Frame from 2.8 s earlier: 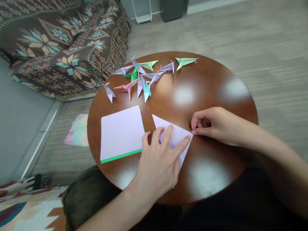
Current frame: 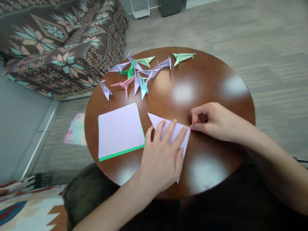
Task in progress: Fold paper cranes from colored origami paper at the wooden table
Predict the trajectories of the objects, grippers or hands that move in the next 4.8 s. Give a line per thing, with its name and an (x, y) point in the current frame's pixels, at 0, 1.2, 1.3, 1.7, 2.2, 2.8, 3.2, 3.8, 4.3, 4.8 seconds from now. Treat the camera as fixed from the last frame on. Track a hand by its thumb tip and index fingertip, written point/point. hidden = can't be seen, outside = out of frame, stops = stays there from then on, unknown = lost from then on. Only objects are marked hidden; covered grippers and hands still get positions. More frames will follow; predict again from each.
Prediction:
lavender origami paper sheet: (173, 136) (173, 139) (174, 140) (172, 141) (171, 144) (171, 142) (172, 143) (171, 143) (173, 141) (171, 145)
left hand: (180, 149)/(186, 128) (184, 155)/(177, 128) (180, 157)/(174, 130) (158, 160)/(163, 137) (145, 159)/(162, 139) (150, 158)/(163, 137) (151, 157)/(163, 137) (170, 161)/(165, 138) (174, 165)/(165, 138) (175, 165)/(165, 137)
right hand: (193, 127)/(201, 129) (179, 128)/(188, 132) (180, 128)/(188, 133) (180, 129)/(188, 133) (162, 140)/(166, 142) (165, 158)/(172, 157) (168, 169)/(177, 166) (173, 166)/(180, 165) (186, 144)/(187, 133) (179, 169)/(180, 173)

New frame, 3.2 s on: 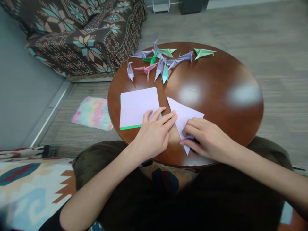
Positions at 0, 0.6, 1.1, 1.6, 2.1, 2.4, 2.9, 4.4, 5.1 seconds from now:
lavender origami paper sheet: (186, 121) (185, 120) (186, 121) (185, 121) (185, 120) (186, 120) (186, 121) (192, 128) (191, 125)
left hand: (165, 131)/(178, 117) (182, 135)/(180, 117) (185, 140)/(179, 117) (185, 140)/(179, 117) (179, 131)/(180, 119) (181, 132)/(179, 119) (182, 132)/(179, 119) (188, 142)/(185, 121) (189, 137)/(181, 100)
right hand: (180, 140)/(187, 140) (186, 138)/(191, 138) (197, 124)/(199, 116) (191, 139)/(191, 142) (180, 142)/(191, 142) (181, 141)/(190, 138) (190, 156)/(199, 145) (182, 104)/(189, 106) (181, 102)/(183, 106)

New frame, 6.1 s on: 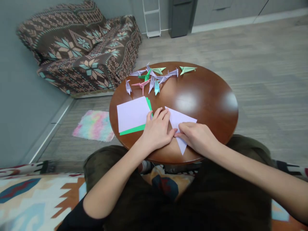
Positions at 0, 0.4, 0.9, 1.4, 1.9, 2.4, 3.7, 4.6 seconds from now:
lavender origami paper sheet: (181, 125) (182, 125) (182, 126) (180, 121) (176, 111) (176, 123) (176, 124) (170, 121)
left hand: (175, 128)/(171, 113) (181, 137)/(171, 112) (183, 144)/(181, 123) (183, 141)/(184, 125) (172, 127)/(179, 123) (184, 147)/(181, 143) (166, 102)/(164, 106) (161, 99)/(161, 102)
right hand: (177, 134)/(181, 134) (181, 149)/(189, 153) (203, 114)/(202, 117) (202, 102)/(201, 104) (182, 129)/(176, 119) (190, 162)/(178, 132) (167, 108)/(170, 116) (165, 109)/(168, 118)

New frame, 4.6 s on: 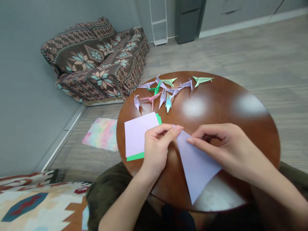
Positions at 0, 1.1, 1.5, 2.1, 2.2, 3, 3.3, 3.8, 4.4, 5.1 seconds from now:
lavender origami paper sheet: (196, 160) (195, 170) (191, 168) (187, 170) (187, 171) (205, 157) (216, 146) (202, 155) (198, 160) (201, 134)
left hand: (181, 127)/(181, 130) (198, 141)/(192, 147) (198, 141)/(190, 146) (197, 145)/(186, 147) (195, 146)/(184, 148) (194, 153)/(184, 155) (186, 162)/(179, 160) (206, 140)/(201, 146) (200, 143)/(195, 155) (199, 146)/(195, 148)
right hand: (187, 140)/(191, 150) (187, 141)/(199, 145) (186, 141)/(194, 143) (186, 142)/(196, 147) (187, 142)/(196, 148) (209, 118)/(218, 125) (220, 111)/(228, 115) (205, 121)/(210, 124) (218, 112)/(218, 116) (203, 121)/(205, 124)

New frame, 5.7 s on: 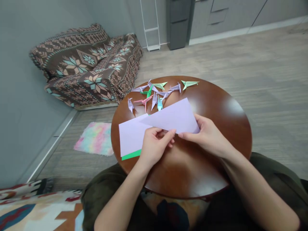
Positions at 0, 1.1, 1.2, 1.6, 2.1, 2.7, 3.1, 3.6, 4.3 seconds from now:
lavender origami paper sheet: (175, 119) (182, 121) (181, 122) (177, 130) (174, 127) (178, 131) (177, 131) (185, 130) (172, 125)
left hand: (176, 130)/(173, 138) (174, 127)/(166, 119) (177, 128)/(164, 113) (177, 131)/(175, 121) (181, 136)/(184, 137) (167, 126)/(189, 136) (168, 126)/(190, 133) (181, 139)/(192, 130) (168, 127)/(166, 118)
right hand: (179, 135)/(178, 122) (188, 126)/(197, 137) (186, 128)/(196, 137) (173, 142)/(186, 148) (168, 148)/(190, 156) (168, 144)/(179, 146) (170, 142)/(181, 143) (179, 135)/(186, 143) (185, 134)/(184, 135)

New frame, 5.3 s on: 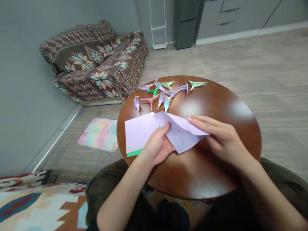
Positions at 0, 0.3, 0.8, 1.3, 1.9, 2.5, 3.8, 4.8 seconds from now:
lavender origami paper sheet: (181, 132) (181, 133) (189, 135) (184, 127) (188, 129) (194, 130) (192, 131) (199, 131)
left hand: (172, 122)/(180, 120) (171, 122)/(183, 121) (185, 134)/(181, 131) (177, 126)/(173, 125) (178, 125)/(173, 129) (184, 131)/(180, 126) (180, 127)/(178, 123) (182, 130)/(179, 127)
right hand: (204, 131)/(186, 122) (204, 134)/(183, 127) (192, 136)/(186, 124) (189, 137)/(180, 135) (186, 136)/(184, 135) (187, 134)/(189, 138) (186, 136)/(187, 134) (188, 138)/(191, 138)

